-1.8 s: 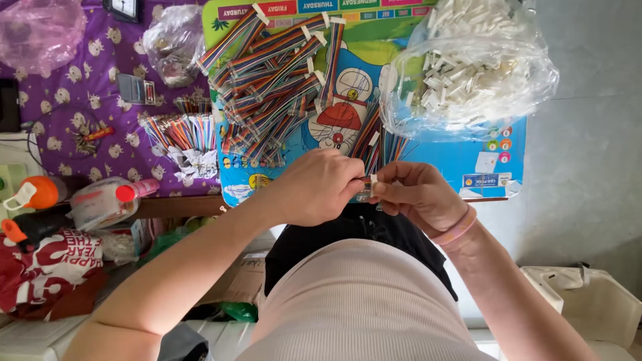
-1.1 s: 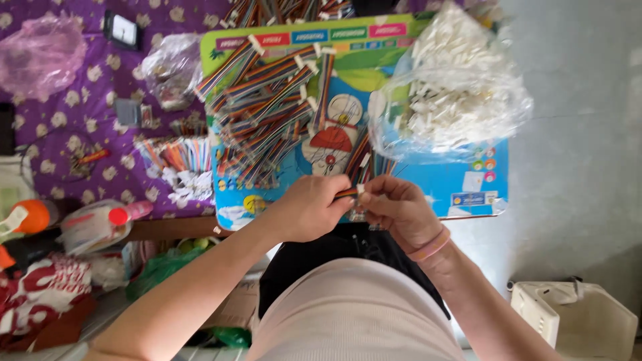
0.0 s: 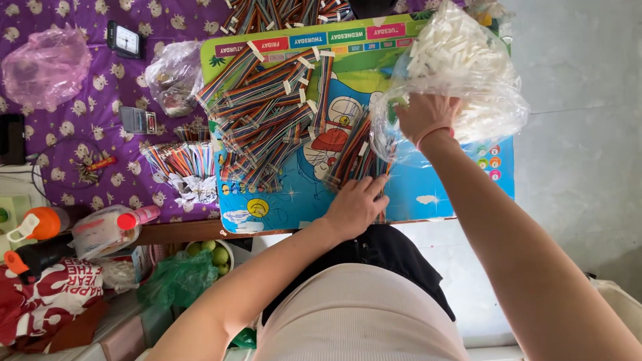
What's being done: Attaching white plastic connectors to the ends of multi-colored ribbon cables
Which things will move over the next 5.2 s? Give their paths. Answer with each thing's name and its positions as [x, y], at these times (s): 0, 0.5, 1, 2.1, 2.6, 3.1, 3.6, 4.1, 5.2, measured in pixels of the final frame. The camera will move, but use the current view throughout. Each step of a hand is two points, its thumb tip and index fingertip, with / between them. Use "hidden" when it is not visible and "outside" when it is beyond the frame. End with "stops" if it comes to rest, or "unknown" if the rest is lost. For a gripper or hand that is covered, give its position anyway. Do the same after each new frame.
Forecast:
multi-colored ribbon cable: [355, 179] [355, 179] [355, 179] hidden hidden hidden [349, 129] hidden hidden
bundle of multi-colored ribbon cables: [365, 162] [367, 167] [359, 166] [361, 176] [360, 170] [356, 179] [351, 184] stops
handful of white plastic connectors: hidden hidden hidden hidden hidden hidden [454, 83] [439, 110] [451, 163]
left hand: [379, 205]/[384, 200] [353, 183]/[338, 157] [408, 252]/[424, 237] [369, 156]/[368, 170] [358, 178]/[350, 198] [344, 195]/[342, 182] [355, 132]/[358, 124] [403, 134]/[406, 130] [338, 194]/[329, 190]
right hand: [394, 102]/[410, 98] [417, 91]/[431, 61] [446, 89]/[440, 66] [364, 154]/[359, 161] [356, 170]/[361, 163] [427, 109]/[434, 92] [434, 91]/[439, 74] [455, 98]/[448, 102] [456, 145]/[450, 137]

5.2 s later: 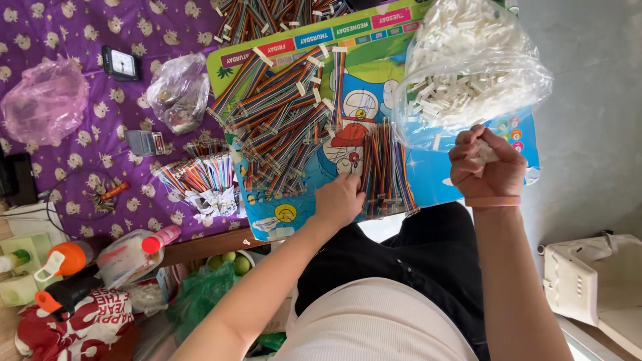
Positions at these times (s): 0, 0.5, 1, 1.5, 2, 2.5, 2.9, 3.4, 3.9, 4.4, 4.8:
handful of white plastic connectors: [483, 153] [441, 212] [408, 238] hidden hidden hidden [421, 209] [414, 209] [412, 217] [414, 222] [416, 226]
multi-colored ribbon cable: hidden hidden [385, 187] [359, 191] [359, 187] [366, 200] [369, 233] [358, 226] [362, 234] [326, 223] [333, 233]
left hand: [365, 195]/[355, 193] [364, 191]/[358, 196] [391, 208]/[387, 207] [378, 192]/[381, 184] [370, 177]/[375, 176] [367, 167]/[374, 157] [400, 209]/[400, 210] [387, 202]/[391, 203] [392, 215]/[394, 216] [345, 200]/[349, 202] [357, 213]/[358, 215]
right hand: [486, 135]/[480, 128] [428, 186]/[417, 191] [386, 222]/[390, 232] [380, 231]/[379, 234] [380, 228]/[384, 234] [384, 235]/[373, 235] [401, 181]/[387, 182] [405, 173]/[386, 184] [399, 196]/[379, 192] [373, 217]/[371, 202] [375, 206]/[373, 202]

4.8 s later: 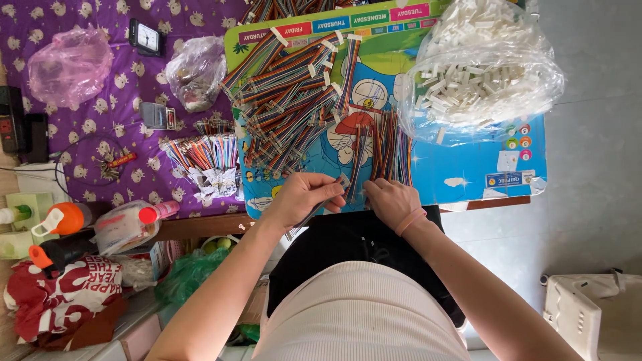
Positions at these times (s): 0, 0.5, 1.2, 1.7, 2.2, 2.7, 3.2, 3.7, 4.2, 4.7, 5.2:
handful of white plastic connectors: [402, 205] [404, 211] [398, 194] [405, 196] [423, 212] stops
multi-colored ribbon cable: [317, 207] [342, 211] [333, 215] [335, 218] [332, 214] [332, 214] [327, 212] [327, 213] stops
white plastic connector: hidden [383, 190] [382, 196] [384, 202] [387, 203] [388, 201] [388, 202] [387, 205] [388, 207] [387, 214] [386, 213]
left hand: [343, 187]/[344, 191] [370, 201]/[375, 198] [371, 209]/[374, 209] [382, 219]/[382, 221] [375, 212]/[374, 215] [375, 214]/[374, 214] [372, 210]/[373, 212] [370, 215]/[373, 218] [370, 219]/[373, 222] [369, 223]/[372, 229] [370, 220]/[375, 223]
right hand: [367, 191]/[366, 187] [381, 192]/[371, 189] [380, 207]/[374, 194] [383, 203]/[378, 197] [394, 206]/[387, 194] [396, 204]/[388, 193] [394, 206]/[387, 196] [391, 213]/[384, 199] [395, 210]/[388, 200] [394, 222]/[388, 208] [388, 220]/[385, 209]

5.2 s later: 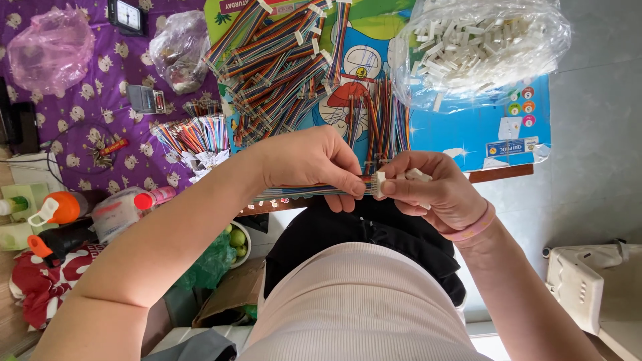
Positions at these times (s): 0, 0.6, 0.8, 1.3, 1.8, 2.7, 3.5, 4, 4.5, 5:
handful of white plastic connectors: [416, 180] [414, 176] [412, 175] [415, 175] [416, 168] [414, 165] [414, 168] [399, 188] hidden hidden
multi-colored ribbon cable: [316, 190] [317, 187] [318, 188] [331, 183] [336, 173] [327, 161] [293, 108] hidden hidden hidden
white plastic connector: [379, 183] [378, 183] [376, 179] [378, 177] [384, 165] [386, 161] hidden hidden hidden hidden
multi-colored ribbon cable: [355, 120] [355, 120] [355, 120] [355, 120] [355, 120] [355, 120] [355, 120] [345, 146] [357, 135] [339, 138]
left hand: [362, 191]/[368, 195] [361, 186]/[365, 190] [364, 184]/[367, 190] [359, 179]/[363, 193] [373, 168]/[367, 191] [365, 163]/[357, 161] [336, 122]/[334, 124] [351, 158]/[341, 169] [375, 171]/[382, 169] [353, 133]/[368, 129]
right hand: [382, 191]/[379, 180] [377, 190]/[379, 180] [376, 184]/[376, 175] [376, 180]/[378, 173] [382, 169]/[384, 165] [385, 164]/[383, 161] [391, 153]/[389, 152] [379, 171]/[375, 158] [367, 185]/[364, 185] [370, 192]/[373, 200]

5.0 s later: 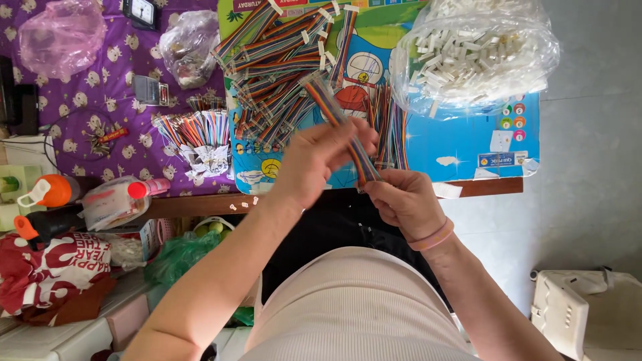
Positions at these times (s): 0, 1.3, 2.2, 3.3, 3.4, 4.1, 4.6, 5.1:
handful of white plastic connectors: hidden [404, 173] [410, 175] [425, 173] [427, 173] [431, 173] [430, 164] [411, 165]
multi-colored ribbon cable: [340, 128] [343, 168] [335, 168] [327, 173] [328, 171] [329, 167] [329, 165] [329, 157]
left hand: [354, 125]/[368, 124] [375, 157]/[382, 157] [372, 160]/[376, 160] [375, 178]/[377, 183] [373, 180]/[375, 185] [370, 179]/[376, 185] [369, 176]/[371, 183] [371, 170]/[371, 183]
right hand: [366, 188]/[368, 196] [384, 136]/[378, 144] [402, 157]/[386, 130] [393, 175]/[384, 167] [395, 177]/[387, 170] [394, 181]/[383, 167] [388, 174]/[384, 167] [378, 172]/[379, 165]

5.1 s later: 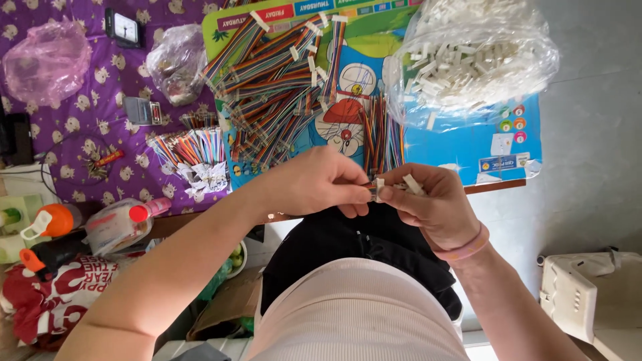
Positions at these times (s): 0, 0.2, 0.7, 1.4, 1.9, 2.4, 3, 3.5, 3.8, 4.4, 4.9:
handful of white plastic connectors: [411, 186] [407, 187] [412, 181] [412, 180] [411, 177] [412, 176] [405, 177] [444, 178] [431, 185] hidden hidden
multi-colored ribbon cable: [326, 199] [329, 197] [332, 188] [332, 179] [323, 177] [325, 179] [322, 182] [267, 81] hidden hidden hidden
left hand: [370, 198]/[371, 210] [358, 194]/[358, 211] [365, 170]/[361, 185] [373, 177]/[362, 198] [365, 175]/[351, 187] [366, 183]/[353, 190] [364, 183]/[355, 191] [322, 110]/[312, 96] [391, 171]/[370, 167] [385, 164]/[379, 169] [394, 171]/[396, 175]
right hand: [378, 194]/[378, 185] [378, 194]/[376, 186] [382, 189]/[383, 183] [382, 186]/[380, 179] [379, 183]/[380, 176] [381, 179]/[380, 175] [377, 181]/[374, 177] [454, 136]/[425, 158] [423, 158]/[414, 158] [386, 169]/[388, 188] [378, 184]/[376, 190]

